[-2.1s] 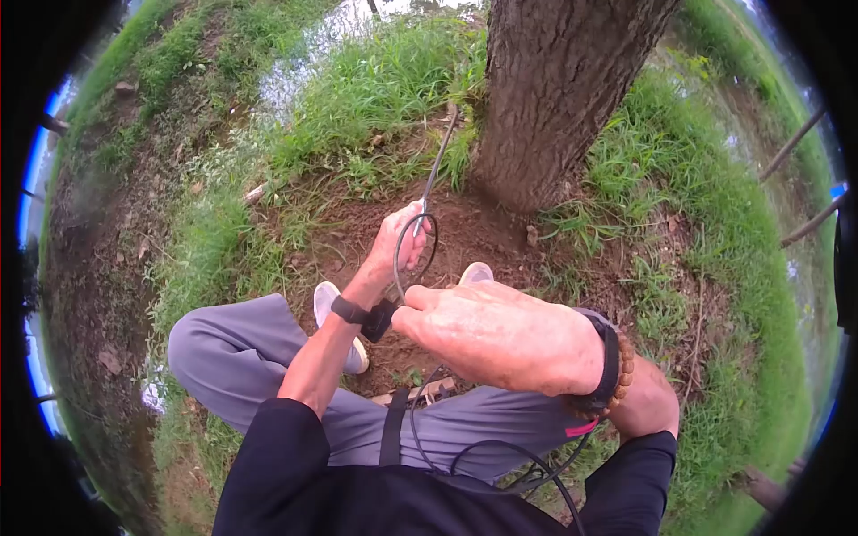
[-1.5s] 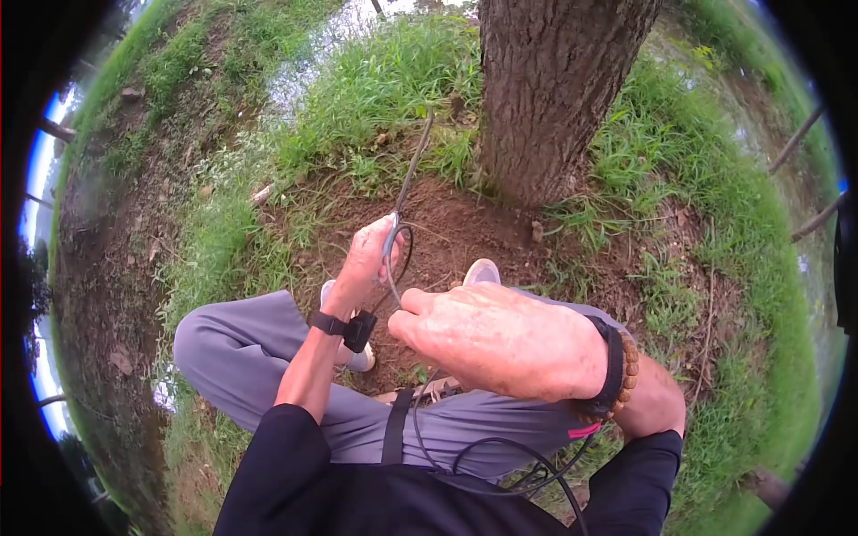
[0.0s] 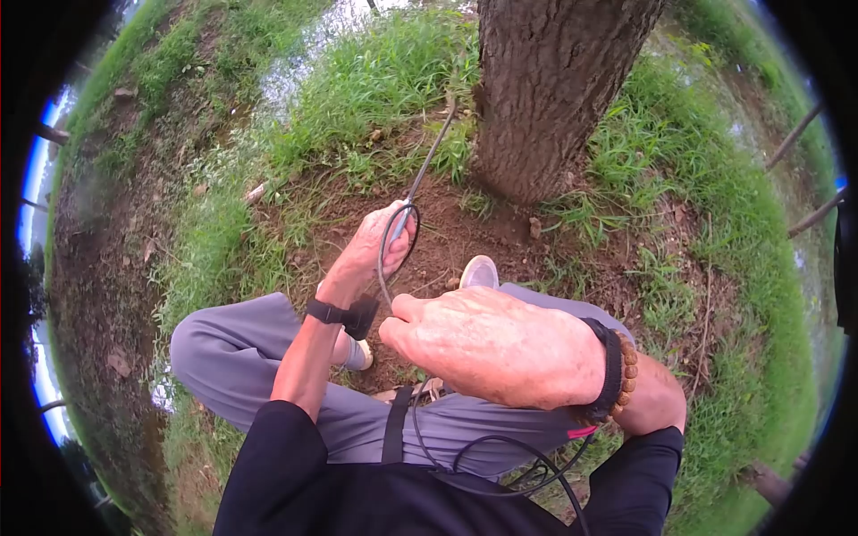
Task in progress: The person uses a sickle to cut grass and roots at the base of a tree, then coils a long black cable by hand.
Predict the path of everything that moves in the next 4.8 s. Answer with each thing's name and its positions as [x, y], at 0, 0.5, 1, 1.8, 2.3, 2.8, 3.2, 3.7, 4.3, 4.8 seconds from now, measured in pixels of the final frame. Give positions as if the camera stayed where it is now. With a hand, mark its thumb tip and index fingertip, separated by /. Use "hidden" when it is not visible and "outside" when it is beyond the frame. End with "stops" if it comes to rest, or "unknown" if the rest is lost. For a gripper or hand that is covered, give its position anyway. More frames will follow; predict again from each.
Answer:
metal-handled weeding sickle: [420, 178] [408, 169] [417, 156] [406, 231] [369, 206] [353, 204] [314, 207] [327, 220] [333, 210] [340, 226]
long black cable: [389, 301] [382, 303] [372, 310] [381, 323] [391, 324] [393, 320] [388, 325] [390, 325] [400, 324] [397, 338]
left hand: [400, 204]/[409, 231] [383, 194]/[398, 223] [410, 174]/[420, 204] [396, 244]/[402, 263] [370, 221]/[377, 238] [351, 213]/[358, 228] [318, 220]/[330, 231] [330, 233]/[334, 248] [338, 221]/[344, 234] [346, 239]/[356, 252]
right hand: [441, 365]/[431, 346] [438, 362]/[419, 340] [408, 344]/[388, 337] [428, 363]/[412, 347] [434, 366]/[425, 352] [438, 365]/[426, 351] [435, 368]/[420, 356] [439, 363]/[418, 351] [442, 364]/[435, 351] [441, 395]/[431, 382]

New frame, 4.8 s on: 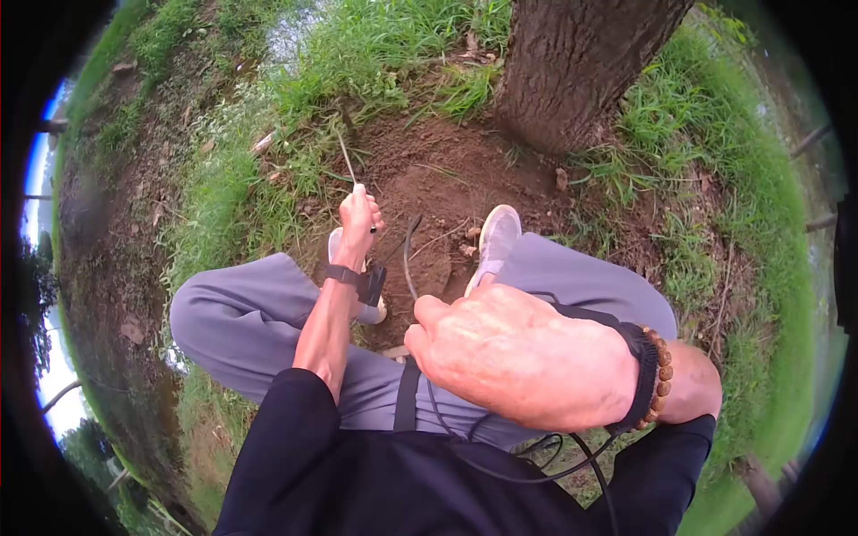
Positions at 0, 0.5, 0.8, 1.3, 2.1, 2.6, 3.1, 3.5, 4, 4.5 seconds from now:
metal-handled weeding sickle: [351, 172] [464, 182] [366, 185] [352, 149] [380, 204] [376, 196] [352, 179] [527, 350] [543, 397] [486, 496]
long black cable: [416, 297] [420, 296] [414, 318] [397, 241] [421, 393] [412, 400] [446, 430] [619, 446] [556, 466] [451, 474]
left hand: [358, 185]/[369, 199] [450, 196]/[449, 217] [347, 203]/[341, 221] [344, 171]/[349, 189] [386, 244]/[374, 242] [385, 220]/[380, 228] [335, 235]/[335, 221] [452, 386]/[467, 347] [461, 397]/[482, 376] [421, 239]/[428, 241]
right hand: [466, 365]/[454, 350] [479, 366]/[463, 350] [475, 366]/[451, 355] [444, 295]/[434, 287] [464, 431]/[454, 420] [443, 451]/[423, 423] [496, 433]/[494, 385] [547, 445]/[548, 351] [584, 399]/[551, 387] [535, 489]/[486, 495]

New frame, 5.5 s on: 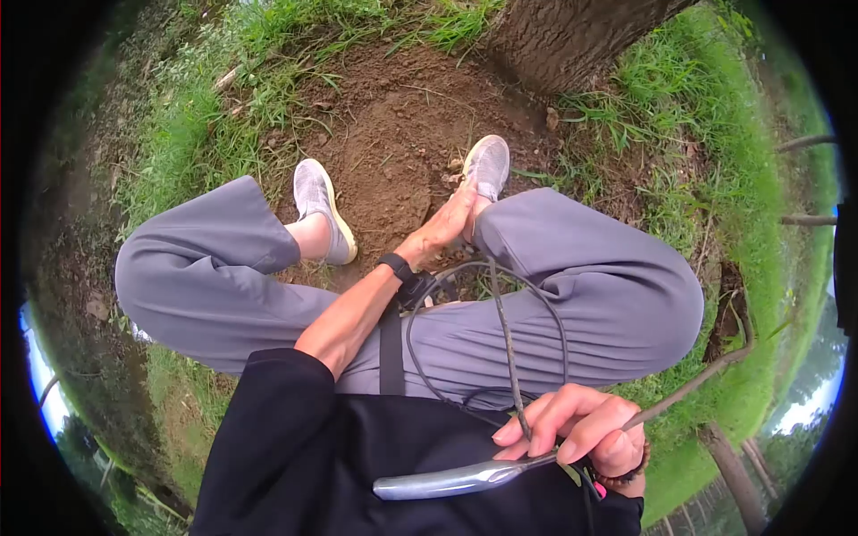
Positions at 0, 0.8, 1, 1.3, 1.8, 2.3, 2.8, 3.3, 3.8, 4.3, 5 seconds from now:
metal-handled weeding sickle: [570, 450] [562, 451] [560, 450] [555, 451] [532, 460] [496, 362] [447, 176] hidden outside outside [258, 34]
long black cable: [520, 409] [509, 406] [509, 407] [508, 404] [522, 382] [534, 216] [484, 200] [448, 391] stops
left hand: [473, 186]/[476, 176] [415, 153]/[459, 170] [447, 179]/[458, 170] [437, 212]/[446, 208] [469, 213]/[485, 213] [268, 105]/[296, 105] [352, 275]/[344, 234] [125, 55]/[142, 68] [192, 26]/[207, 43] [257, 36]/[266, 56] [270, 67]/[273, 87]
right hand: [629, 442]/[564, 457] [615, 441]/[554, 459] [609, 439]/[550, 458] [592, 441]/[545, 459] [573, 450]/[521, 461] [567, 340]/[493, 344] [356, 266]/[335, 209] [682, 176]/[646, 155] [500, 208]/[482, 201] [509, 209]/[494, 201] [510, 217]/[503, 212]

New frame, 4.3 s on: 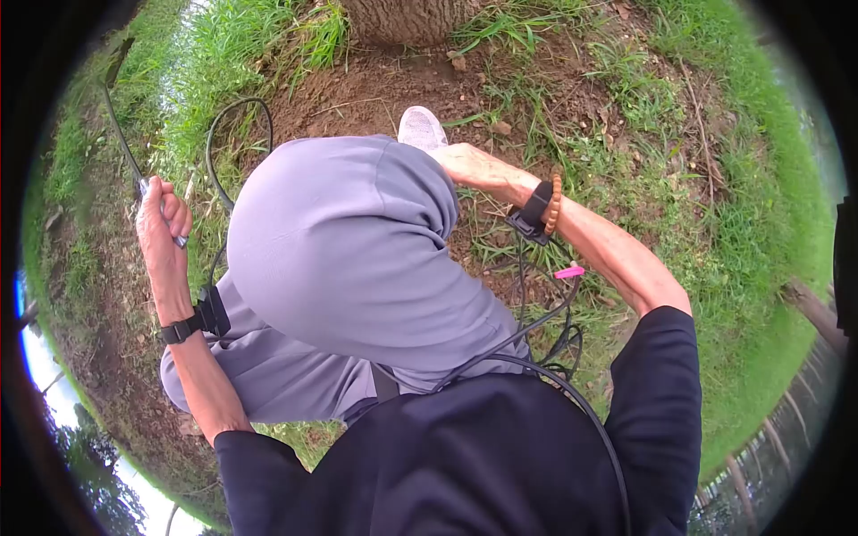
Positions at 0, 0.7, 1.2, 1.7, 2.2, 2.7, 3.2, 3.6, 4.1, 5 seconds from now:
metal-handled weeding sickle: [131, 161] [155, 174] [186, 162] [146, 201] [119, 207] [139, 171] [308, 62] [301, 53] [289, 100] [277, 46]
long black cable: [463, 368] [463, 368] [463, 368] [463, 368] [324, 124] [260, 94] [322, 53] [298, 52] [264, 30] [330, 194]
left hand: [152, 179]/[167, 186] [175, 189]/[188, 198] [209, 183]/[215, 197] [161, 196]/[170, 202] [140, 207]/[149, 213] [165, 166]/[170, 174] [349, 91]/[349, 96] [360, 98]/[360, 102] [322, 117]/[327, 119] [283, 66]/[284, 74]
right hand: [427, 170]/[420, 170] [448, 174]/[446, 172] [456, 148]/[454, 142] outside [242, 153]/[214, 129] [178, 111]/[178, 82] [280, 46]/[290, 31] [282, 35]/[290, 34] [251, 53]/[248, 47] [297, 164]/[219, 160]

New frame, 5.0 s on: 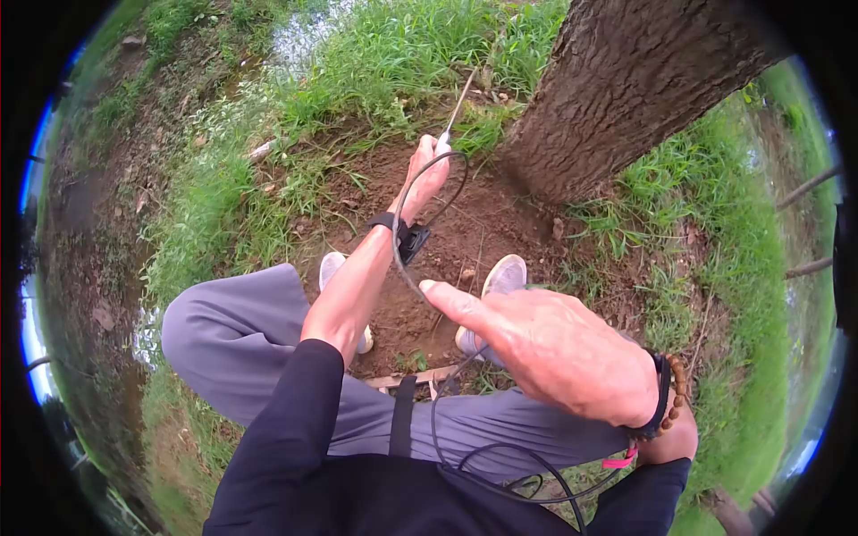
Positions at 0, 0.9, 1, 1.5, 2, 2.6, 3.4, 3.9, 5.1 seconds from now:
metal-handled weeding sickle: [452, 121] [429, 163] [429, 136] [444, 135] [432, 156] [440, 168] [463, 139] [467, 130] [447, 176]
long black cable: [421, 291] [445, 319] [436, 322] [436, 311] [435, 324] [441, 321] [444, 321] [446, 328] [452, 324]
left hand: [446, 144]/[438, 149] [420, 194]/[419, 209] [422, 166]/[420, 178] [444, 157]/[437, 164] [424, 185]/[421, 196] [435, 198]/[432, 208] [459, 157]/[452, 172] [460, 146]/[467, 166] [440, 201]/[433, 215]
right hand: [509, 344]/[450, 289] [493, 352]/[474, 328] [489, 352]/[475, 325] [497, 344]/[474, 303] [501, 349]/[476, 326] [506, 352]/[480, 311] [507, 342]/[475, 311] [507, 343]/[462, 306] [515, 350]/[485, 309]

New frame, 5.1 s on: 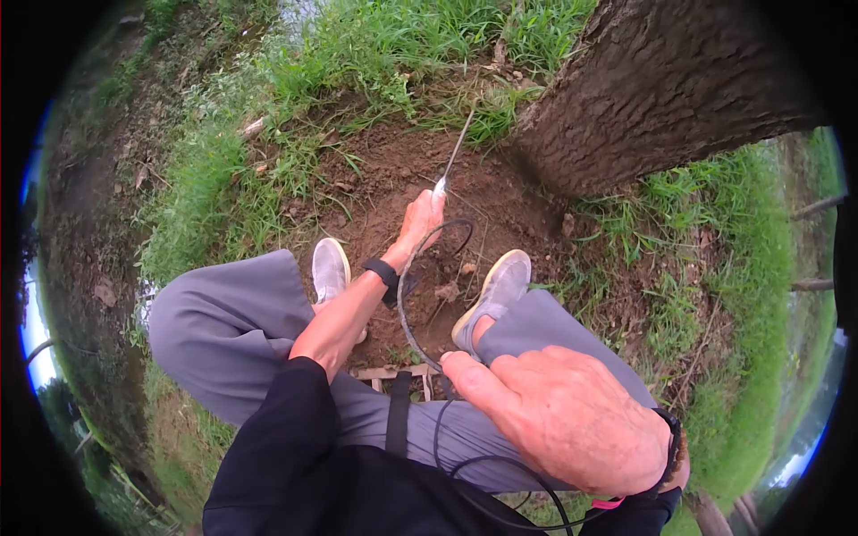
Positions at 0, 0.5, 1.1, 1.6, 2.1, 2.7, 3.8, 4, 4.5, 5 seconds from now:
metal-handled weeding sickle: [450, 162] [460, 143] [452, 139] [437, 141] [450, 170] [449, 166] [454, 110] [441, 138] [456, 126] [455, 111]
left hand: [441, 191]/[434, 204] [457, 167]/[449, 182] [452, 164]/[444, 178] [432, 175]/[427, 190] [444, 200]/[445, 217] [440, 193]/[446, 213] [453, 139]/[443, 142] [442, 170]/[431, 174] [455, 151]/[446, 158] [453, 143]/[444, 150]

